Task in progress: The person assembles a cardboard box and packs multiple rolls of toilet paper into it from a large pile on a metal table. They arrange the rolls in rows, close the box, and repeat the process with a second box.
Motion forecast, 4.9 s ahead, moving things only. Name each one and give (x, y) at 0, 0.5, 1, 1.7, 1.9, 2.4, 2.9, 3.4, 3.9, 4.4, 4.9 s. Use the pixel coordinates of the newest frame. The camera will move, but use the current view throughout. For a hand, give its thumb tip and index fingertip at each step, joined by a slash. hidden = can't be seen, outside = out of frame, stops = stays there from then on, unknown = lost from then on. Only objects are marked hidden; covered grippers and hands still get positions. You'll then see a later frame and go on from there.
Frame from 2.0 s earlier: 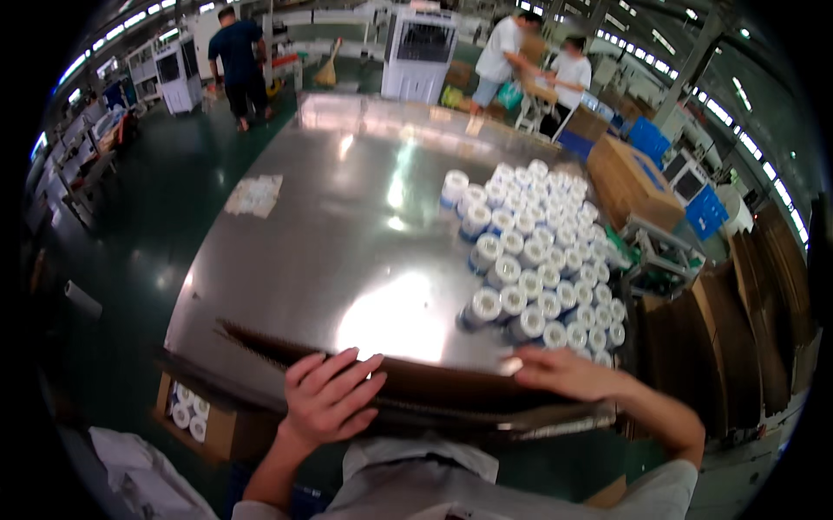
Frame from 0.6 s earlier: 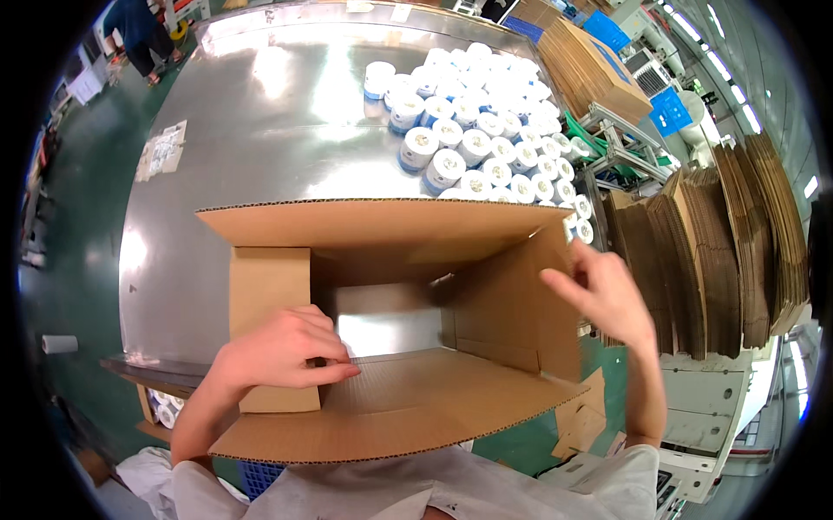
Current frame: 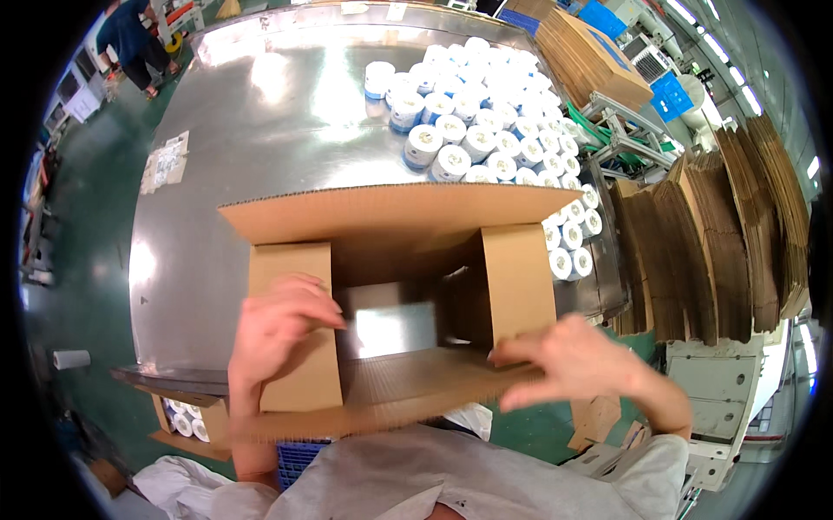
brown cardboard box: (401, 312) (408, 310) (458, 300) (304, 340) (302, 344) (331, 314) (401, 326) (389, 318) (417, 326) (421, 333) (418, 326)
pair of wrapped toilet rolls: hidden hidden hidden hidden hidden hidden hidden hidden (530, 252) (565, 217) (389, 317)
left hand: (314, 321)/(321, 319) (284, 336)/(249, 277) (319, 305)/(328, 306) (332, 393)/(305, 333) (461, 383)/(423, 325) (182, 317)/(163, 285) (248, 312)/(227, 285) (254, 331)/(233, 291) (270, 336)/(249, 295) (299, 338)/(268, 298) (310, 331)/(277, 291)
right hand: (500, 401)/(508, 351) (505, 244)/(529, 190) (573, 310)/(582, 264) (434, 314)/(417, 313) (463, 301)/(449, 281) (477, 274)/(466, 258) (547, 285)/(532, 282) (504, 272)/(505, 268) (513, 235)/(523, 231) (595, 229)/(592, 221) (421, 323)/(413, 294)

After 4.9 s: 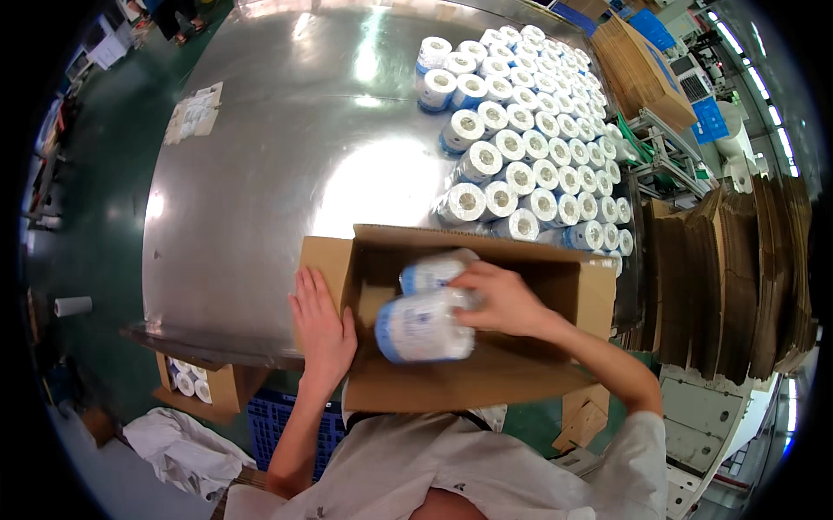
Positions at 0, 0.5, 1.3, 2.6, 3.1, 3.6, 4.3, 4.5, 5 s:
pair of wrapped toilet rolls: (427, 309) (379, 293) stops
pair of wrapped toilet rolls: hidden (529, 190) (495, 196) (420, 301) (428, 297) stops
pair of wrapped toilet rolls: hidden (476, 184) (476, 184) (476, 184) (476, 184) (460, 185) (444, 187) (472, 152) (523, 327)
pair of wrapped toilet rolls: hidden hidden hidden (537, 197) (537, 197) (508, 201) (634, 232) (672, 274) (605, 321)
left hand: (341, 314)/(313, 271) (327, 317)/(304, 267) (324, 324)/(301, 271) (341, 316)/(314, 265) (319, 132)/(322, 133) (438, 198)/(458, 190) (430, 195)/(435, 187) (448, 153)/(446, 137) (463, 320)/(486, 295)
right hand: (460, 321)/(454, 290) (373, 323)/(357, 310) (489, 206)/(492, 190) (416, 320)/(406, 305) (571, 194)/(558, 184) (508, 210)/(509, 208) (644, 256)/(656, 236) (678, 284)/(688, 274) (626, 317)/(624, 299)

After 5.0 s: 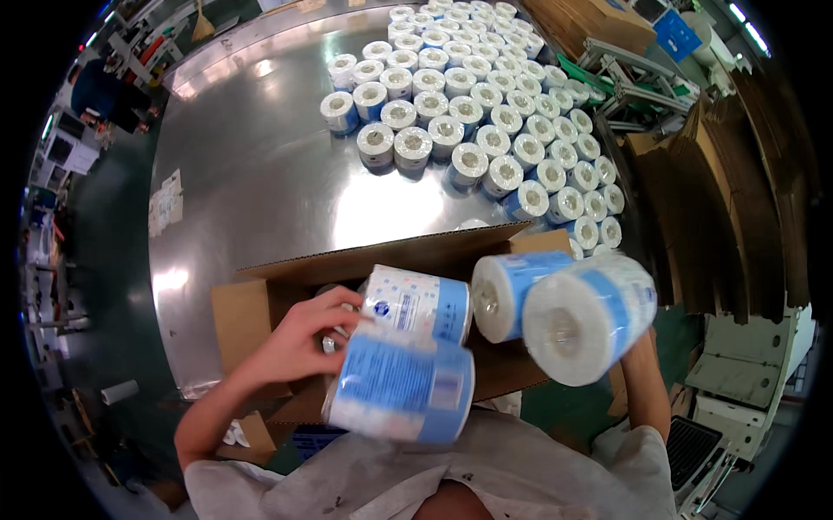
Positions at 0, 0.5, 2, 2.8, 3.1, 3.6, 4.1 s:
pair of wrapped toilet rolls: (406, 354) (419, 308) hidden hidden hidden (420, 307) (420, 307)
pair of wrapped toilet rolls: (560, 309) (482, 305) hidden (461, 301) stops
pair of wrapped toilet rolls: hidden hidden (458, 167) (381, 355) (353, 335) (320, 330) (323, 334)
pair of wrapped toilet rolls: hidden hidden (602, 263) (529, 316) (451, 316) (367, 325) (372, 325)
left hand: (354, 353)/(372, 324) (419, 327)/(420, 311) (454, 171)/(462, 167) (333, 372)/(335, 328) (339, 358)/(338, 330) (315, 349)/(319, 332) (421, 163)/(426, 159)
right hand: (587, 299)/(583, 276) (489, 321)/(482, 306) (621, 266)/(623, 256) (556, 311)/(550, 290) (462, 343)/(451, 314) (363, 346)/(352, 331) (520, 218)/(521, 198)

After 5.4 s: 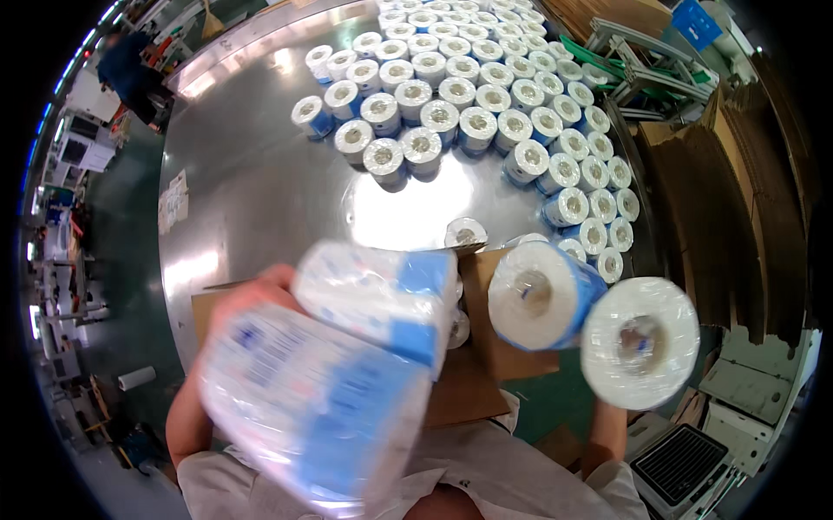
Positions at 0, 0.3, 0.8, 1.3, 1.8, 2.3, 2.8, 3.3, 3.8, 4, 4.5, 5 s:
pair of wrapped toilet rolls: (338, 370) (386, 348) (386, 316) (393, 321) stops
pair of wrapped toilet rolls: (592, 318) (502, 324) (458, 314) (445, 311) stops
pair of wrapped toilet rolls: hidden hidden hidden (413, 148) (405, 159) (395, 158) (356, 160) (326, 361) (281, 336) (275, 345) (268, 343) (268, 343)
pair of wrapped toilet rolls: hidden hidden hidden hidden hidden hidden (505, 179) (544, 172) (463, 354) (389, 356) (318, 381) (325, 346)
left hand: (323, 337)/(326, 296) (344, 349)/(356, 315) (386, 337)/(388, 319) (377, 311)/(391, 296) (398, 169)/(416, 177) (388, 165)/(393, 167) (321, 179)/(325, 156) (305, 381)/(320, 351) (275, 356)/(279, 334) (281, 361)/(282, 346) (283, 391)/(286, 349) (324, 409)/(321, 334)
right hand: (602, 329)/(599, 303) (538, 345)/(526, 308) (475, 343)/(460, 322) (519, 203)/(514, 186) (509, 175)/(494, 174) (503, 174)/(491, 166) (508, 192)/(496, 176) (587, 186)/(582, 154) (501, 383)/(506, 352) (430, 386)/(420, 353) (352, 415)/(343, 381) (340, 364)/(338, 333)

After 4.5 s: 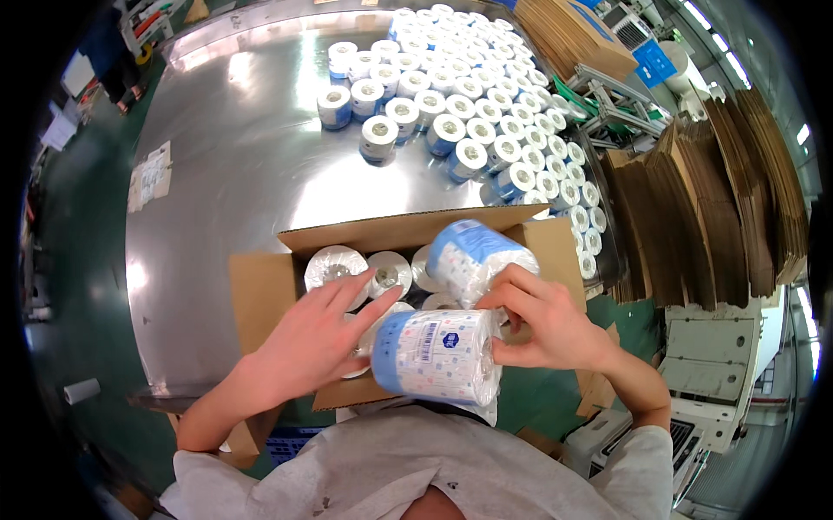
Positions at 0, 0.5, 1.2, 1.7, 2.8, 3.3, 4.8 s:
brown cardboard box: (406, 302) (406, 302) (406, 302) (406, 302) (394, 327) (402, 309) (309, 345)
pair of wrapped toilet rolls: (456, 318) (435, 294) (428, 306) (408, 297) (321, 314) stops
pair of wrapped toilet rolls: hidden hidden hidden hidden (492, 179) (533, 275) (386, 301)
left hand: (363, 362)/(390, 301) (423, 369)/(432, 282) (419, 370)/(446, 340) (399, 375)/(401, 353) (231, 329)/(204, 310) (244, 319)/(242, 305) (162, 336)/(163, 331)
right hand: (490, 348)/(485, 312) (444, 314)/(439, 284) (423, 253)/(422, 249) (413, 262)/(416, 255) (496, 183)/(491, 167) (569, 282)/(554, 256) (472, 232)/(478, 219)

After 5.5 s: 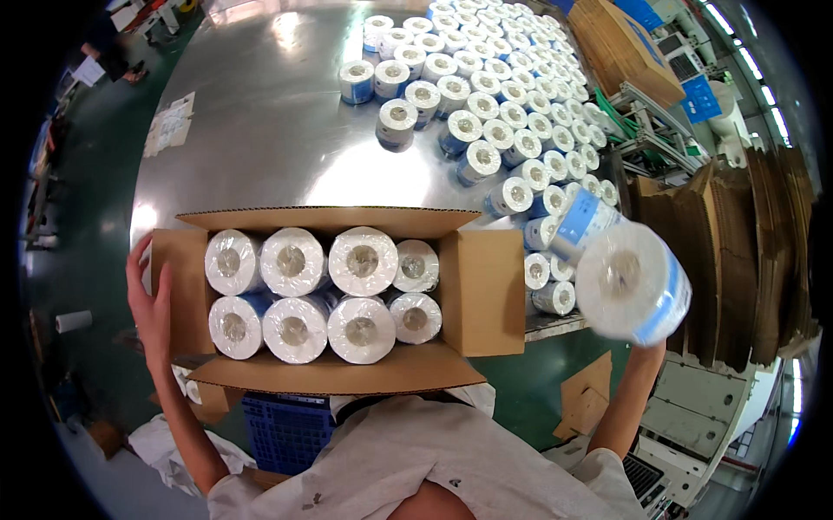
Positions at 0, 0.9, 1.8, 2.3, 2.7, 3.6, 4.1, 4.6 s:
brown cardboard box: (336, 299) (326, 290) (335, 283) (344, 277) (326, 284) (324, 290) (335, 286) (332, 301)
pair of wrapped toilet rolls: (618, 266) (434, 285) (428, 292) (427, 292) (427, 292) hidden hidden hidden
left hand: (164, 265)/(151, 240) (377, 307)/(391, 283) (181, 281)/(193, 268) (227, 280)/(214, 241) (221, 287)/(217, 246) (241, 291)/(221, 271) (208, 271)/(151, 228) (274, 258)/(259, 228)
right hand: (634, 289)/(637, 261) (456, 303)/(442, 287) (446, 301)/(454, 276) (528, 283)/(529, 257) (461, 298)/(468, 240) (377, 240)/(364, 192) (396, 320)/(375, 280) (425, 289)/(430, 246)

